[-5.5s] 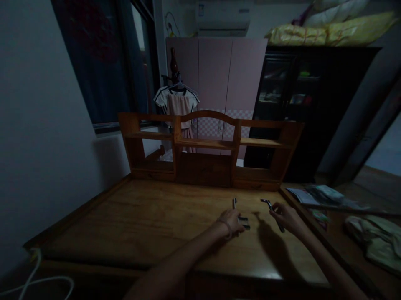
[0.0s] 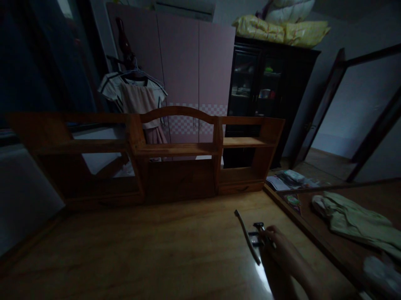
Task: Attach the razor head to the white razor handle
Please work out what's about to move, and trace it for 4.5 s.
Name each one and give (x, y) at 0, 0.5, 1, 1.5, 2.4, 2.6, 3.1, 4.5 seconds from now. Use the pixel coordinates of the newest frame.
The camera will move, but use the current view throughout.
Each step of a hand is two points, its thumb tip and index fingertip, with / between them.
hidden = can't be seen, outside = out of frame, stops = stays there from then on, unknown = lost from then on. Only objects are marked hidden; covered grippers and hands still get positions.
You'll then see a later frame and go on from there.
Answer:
silver and black razor handle: (268, 238) (207, 243) (212, 260) (200, 221) (197, 220) (196, 219) (198, 222) (197, 228)
dark razor head cartridge: (258, 224) (201, 232) (204, 246) (189, 210) (187, 216) (186, 218) (188, 219) (187, 226)
white toothbrush: (247, 238) (186, 243) (173, 252) (163, 250) (150, 255) stops
clear tray of razor cartridges: (255, 239) (195, 251) (183, 259) stops
right hand: (268, 242)/(259, 236) (213, 256)/(197, 238) (211, 272)/(197, 259) (204, 224)/(191, 213) (200, 234)/(190, 224) (202, 232)/(195, 224) (199, 227)/(193, 220) (197, 228)/(197, 230)

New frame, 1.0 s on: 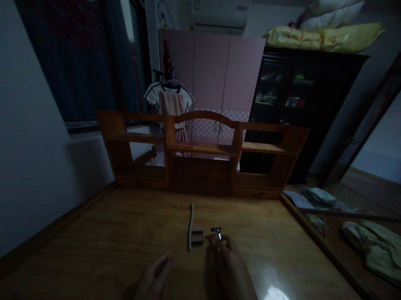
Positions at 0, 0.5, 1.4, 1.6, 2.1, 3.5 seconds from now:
silver and black razor handle: (222, 242) (215, 208) (211, 209) (211, 209) (211, 212) (210, 216)
dark razor head cartridge: (216, 229) (206, 197) (203, 204) (202, 206) (203, 207) (202, 212)
white toothbrush: (190, 227) (181, 227) (171, 228) stops
left hand: (176, 257)/(175, 261) (188, 221)/(190, 221) (201, 206)/(204, 206) (201, 207)/(204, 208) (202, 207)/(205, 209) (202, 209)/(207, 210)
right hand: (220, 251)/(209, 238) (218, 211)/(208, 200) (213, 222)/(205, 210) (214, 221)/(209, 212) (212, 216)/(208, 209) (210, 215)/(210, 218)

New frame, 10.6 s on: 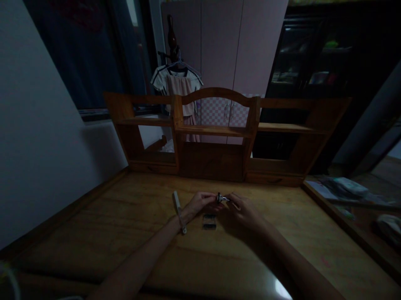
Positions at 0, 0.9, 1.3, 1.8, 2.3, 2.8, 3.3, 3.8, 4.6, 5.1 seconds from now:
silver and black razor handle: (229, 201) (230, 203) (233, 201) (241, 196) (240, 197) (235, 200) (236, 198) (237, 195) stops
dark razor head cartridge: (219, 197) (220, 202) (217, 197) (214, 205) (212, 210) (210, 216) (209, 221) stops
white toothbrush: (179, 212) (179, 212) (179, 212) (179, 212) (179, 212) (179, 212) (181, 213) (195, 186) (212, 190) (213, 190)
left hand: (218, 198)/(220, 200) (220, 202)/(224, 202) (217, 198)/(219, 193) (215, 204)/(215, 202) (212, 219)/(214, 215) (211, 218)/(214, 210) (188, 204)/(186, 200) (196, 189)/(199, 187) (208, 194)/(213, 189) (209, 194)/(215, 185)
right hand: (229, 204)/(224, 202) (226, 203)/(226, 212) (228, 199)/(232, 209) (236, 194)/(235, 198) (236, 196)/(235, 199) (232, 200)/(231, 202) (237, 203)/(233, 197) (237, 199)/(233, 192) (238, 197)/(234, 192) (238, 195)/(237, 195)

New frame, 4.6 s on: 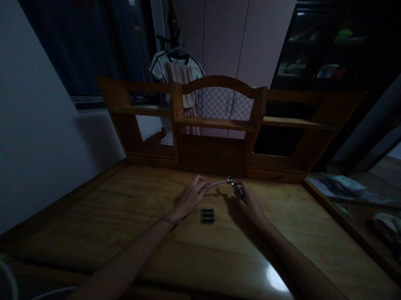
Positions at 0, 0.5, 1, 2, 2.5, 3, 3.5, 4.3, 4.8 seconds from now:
right hand: (238, 192)/(234, 188) (238, 191)/(238, 190) (237, 191)/(237, 193) (234, 193)/(236, 197) (238, 190)/(238, 194) (234, 193)/(235, 197) (235, 192)/(236, 196) (238, 191)/(237, 192) (238, 192)/(237, 193)

